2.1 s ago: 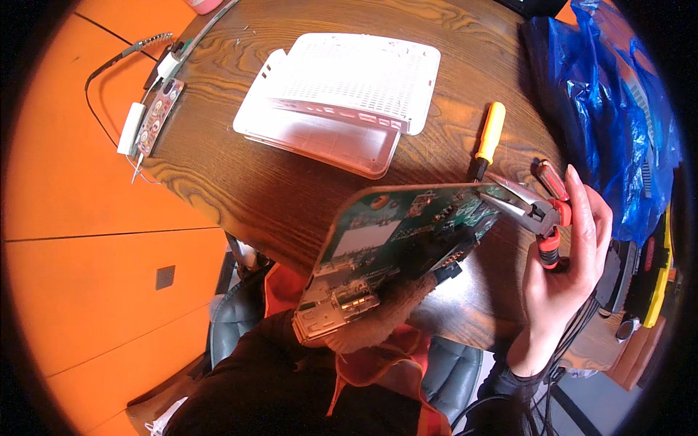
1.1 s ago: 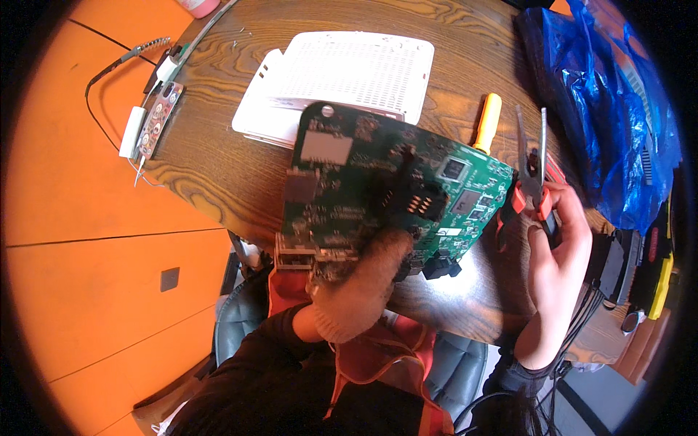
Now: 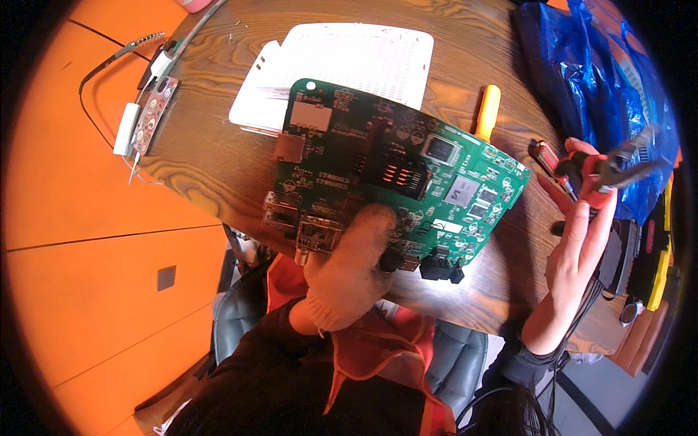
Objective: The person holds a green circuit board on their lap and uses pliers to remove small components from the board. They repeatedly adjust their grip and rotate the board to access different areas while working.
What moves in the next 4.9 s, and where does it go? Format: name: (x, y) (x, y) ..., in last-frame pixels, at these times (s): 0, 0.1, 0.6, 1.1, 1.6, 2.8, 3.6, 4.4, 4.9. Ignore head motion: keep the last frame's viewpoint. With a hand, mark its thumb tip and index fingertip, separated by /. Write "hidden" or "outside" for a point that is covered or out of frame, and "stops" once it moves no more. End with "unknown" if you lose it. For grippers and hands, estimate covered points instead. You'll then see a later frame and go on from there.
green circuit board: (393, 183) (394, 185) (405, 199) (410, 202) (420, 212) (412, 207) stops
red-and-black needle-nose pliers: (603, 174) (584, 178) (536, 183) (531, 185) (544, 194) (539, 193) (537, 199) (542, 200) (530, 200)
left hand: (396, 252)/(401, 205) (394, 253)/(398, 207) (417, 256)/(422, 215) (422, 242)/(427, 218) (431, 241)/(436, 207) (419, 254)/(420, 219) (424, 254)/(437, 222) (417, 249)/(421, 216) (422, 245)/(426, 205)
right hand: (585, 193)/(584, 150) (557, 193)/(569, 170) (531, 198)/(550, 184) (523, 205)/(547, 196) (535, 210)/(562, 206) (537, 215)/(555, 206) (525, 225)/(559, 215) (532, 221)/(547, 208) (523, 226)/(542, 209)

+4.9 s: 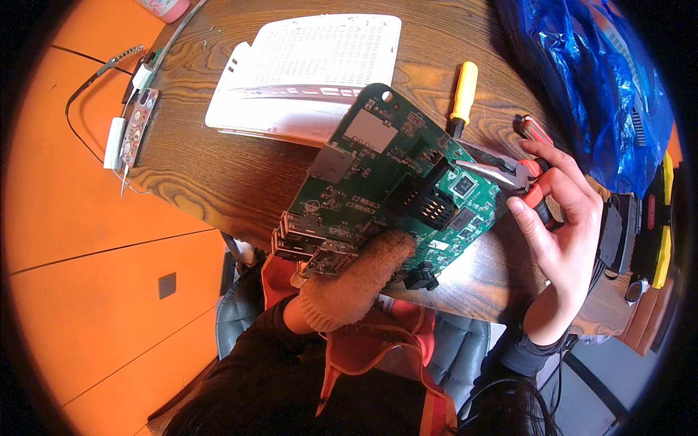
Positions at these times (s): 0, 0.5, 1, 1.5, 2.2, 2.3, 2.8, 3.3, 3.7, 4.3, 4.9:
green circuit board: (393, 196) (390, 195) (388, 182) (463, 148) (469, 178) (470, 175) (473, 167) (474, 163) (467, 177) (443, 118) (439, 107)
red-and-black needle-nose pliers: (517, 178) (514, 182) (533, 168) (597, 144) (597, 171) (593, 166) (592, 166) (594, 166) (594, 170) (584, 153) (550, 146)
left hand: (402, 232)/(406, 191) (402, 236)/(404, 197) (380, 249)/(385, 208) (402, 168)/(438, 131) (423, 195)/(456, 168) (426, 198)/(459, 166) (431, 184)/(457, 146) (438, 165)/(453, 154) (423, 201)/(457, 164) (403, 143)/(427, 103) (409, 136)/(440, 102)
right hand: (511, 205)/(530, 187) (504, 211)/(529, 191) (527, 195)/(528, 193) (573, 192)/(554, 153) (537, 200)/(556, 212) (538, 197)/(555, 210) (539, 194)/(556, 207) (542, 192)/(545, 146) (550, 192)/(545, 149) (559, 162)/(573, 153) (538, 167)/(559, 158)

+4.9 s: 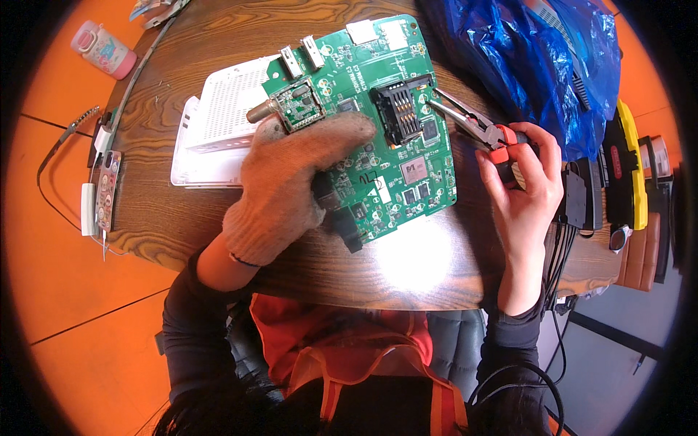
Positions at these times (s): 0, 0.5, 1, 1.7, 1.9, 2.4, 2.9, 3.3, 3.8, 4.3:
green circuit board: (376, 133) (376, 142) (390, 160) (392, 164) (391, 170) (388, 170) (396, 150) (404, 144) (417, 205) (428, 210)
red-and-black needle-nose pliers: (493, 136) (504, 138) (563, 132) (559, 136) (560, 136) (558, 135) (554, 134) (552, 136) (544, 134) (540, 127)
left hand: (355, 163)/(375, 130) (361, 173)/(367, 134) (361, 193)/(357, 138) (361, 206)/(358, 141) (358, 203)/(349, 131) (351, 194)/(343, 120) (361, 186)/(385, 171) (361, 191)/(390, 173) (392, 229)/(406, 198) (356, 213)/(407, 141)
right hand: (485, 159)/(504, 145) (508, 164)/(525, 152) (543, 139)/(542, 132) (556, 151)/(529, 138) (556, 151)/(529, 136) (552, 154)/(529, 134) (548, 153)/(526, 137) (546, 153)/(524, 138) (532, 170)/(505, 147) (515, 153)/(511, 140)

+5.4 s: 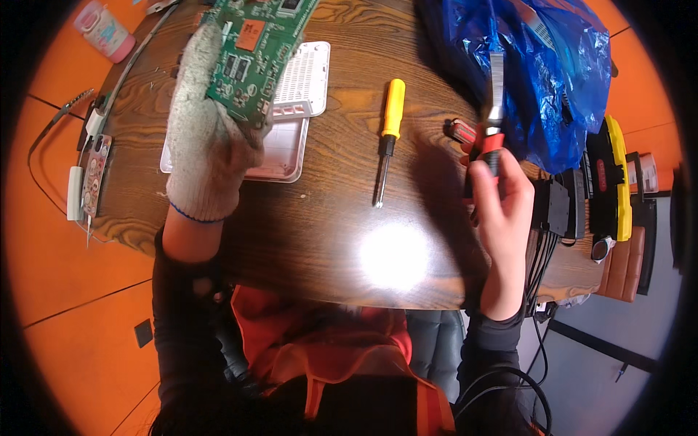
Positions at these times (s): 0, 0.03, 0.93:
green circuit board: (257, 44) (251, 42) (316, 258)
red-and-black needle-nose pliers: (493, 125) (477, 126) (442, 142)
left hand: (203, 58)/(238, 35) (196, 60)/(231, 36) (264, 279)/(281, 250)
right hand: (470, 163)/(475, 162) (462, 171)/(475, 169) (475, 136)/(476, 110)

